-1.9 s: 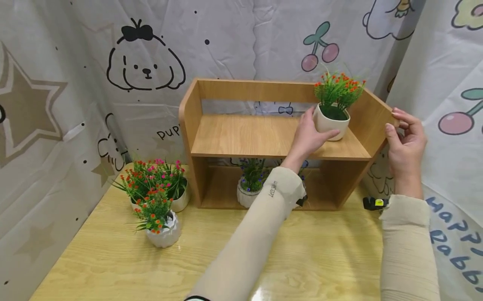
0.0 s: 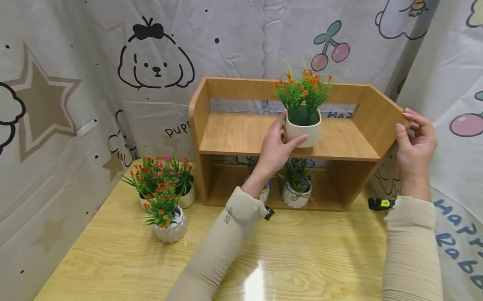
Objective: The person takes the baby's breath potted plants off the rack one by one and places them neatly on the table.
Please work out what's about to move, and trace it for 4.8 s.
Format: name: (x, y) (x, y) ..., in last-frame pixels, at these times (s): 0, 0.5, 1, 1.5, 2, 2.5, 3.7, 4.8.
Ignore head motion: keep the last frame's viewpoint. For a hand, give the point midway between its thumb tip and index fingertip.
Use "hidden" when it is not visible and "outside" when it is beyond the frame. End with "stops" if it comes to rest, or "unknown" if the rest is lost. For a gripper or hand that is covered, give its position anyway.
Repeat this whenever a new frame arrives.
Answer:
orange-flowered plant in smooth cream pot: (303, 116) (269, 114) (246, 123) (218, 138) (171, 162) (120, 182) (111, 216) (127, 218)
left hand: (295, 122) (265, 124) (243, 133) (217, 149) (174, 174) (126, 193) (112, 225) (125, 223)

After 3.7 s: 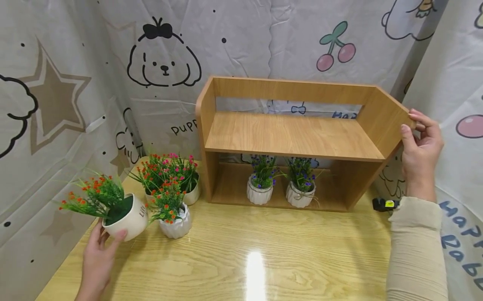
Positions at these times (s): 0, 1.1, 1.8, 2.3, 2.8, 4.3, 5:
orange-flowered plant in smooth cream pot: (118, 210) (134, 213) (137, 216) stops
left hand: (119, 220) (131, 218) (135, 222) (135, 225) (135, 227) (170, 193) (244, 184)

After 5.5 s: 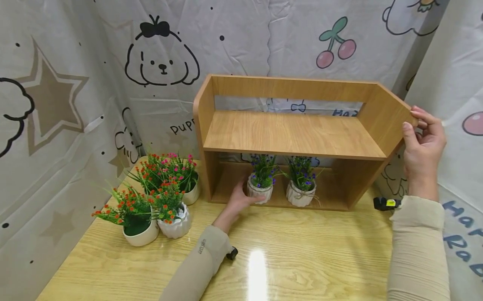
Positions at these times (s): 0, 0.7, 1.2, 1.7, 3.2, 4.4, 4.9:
purple-flowered plant in ribbed white pot: (261, 180) (261, 179) (261, 180) (261, 180) (243, 205) (217, 213) (218, 214)
left hand: (254, 184) (259, 182) (259, 182) (259, 183) (242, 210) (216, 217) (218, 215)

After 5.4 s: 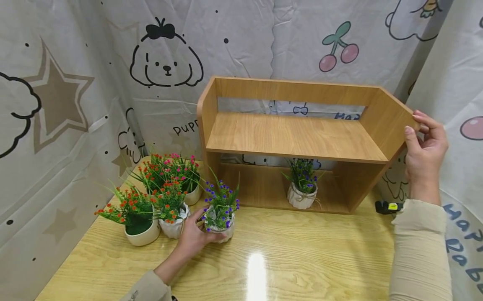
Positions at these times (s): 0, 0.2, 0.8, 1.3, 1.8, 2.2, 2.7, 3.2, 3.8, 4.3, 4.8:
left hand: (220, 218) (219, 219) (219, 222) (218, 220) (217, 206) (224, 189) (209, 124) (203, 98) (208, 99) (208, 104) (208, 105)
right hand: (406, 122) (406, 122) (406, 122) (405, 122) (406, 122) (406, 122) (407, 121) (374, 138) (344, 165) (323, 181) (320, 188)

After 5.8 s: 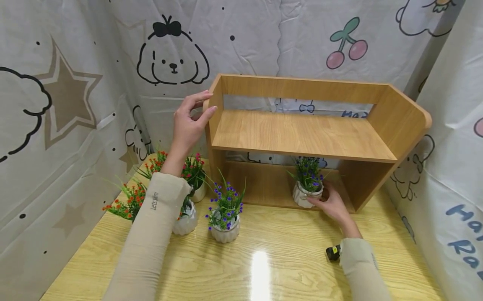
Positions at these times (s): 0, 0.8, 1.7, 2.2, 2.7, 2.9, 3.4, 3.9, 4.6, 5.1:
purple-flowered plant in white pot with twine: (309, 182) (309, 182) (310, 183) (306, 191) (289, 198) (283, 202) (274, 208) (270, 213) (264, 217) (263, 219)
right hand: (311, 187) (310, 187) (310, 188) (305, 194) (290, 202) (285, 205) (277, 212) (273, 219) (268, 223) (266, 223)

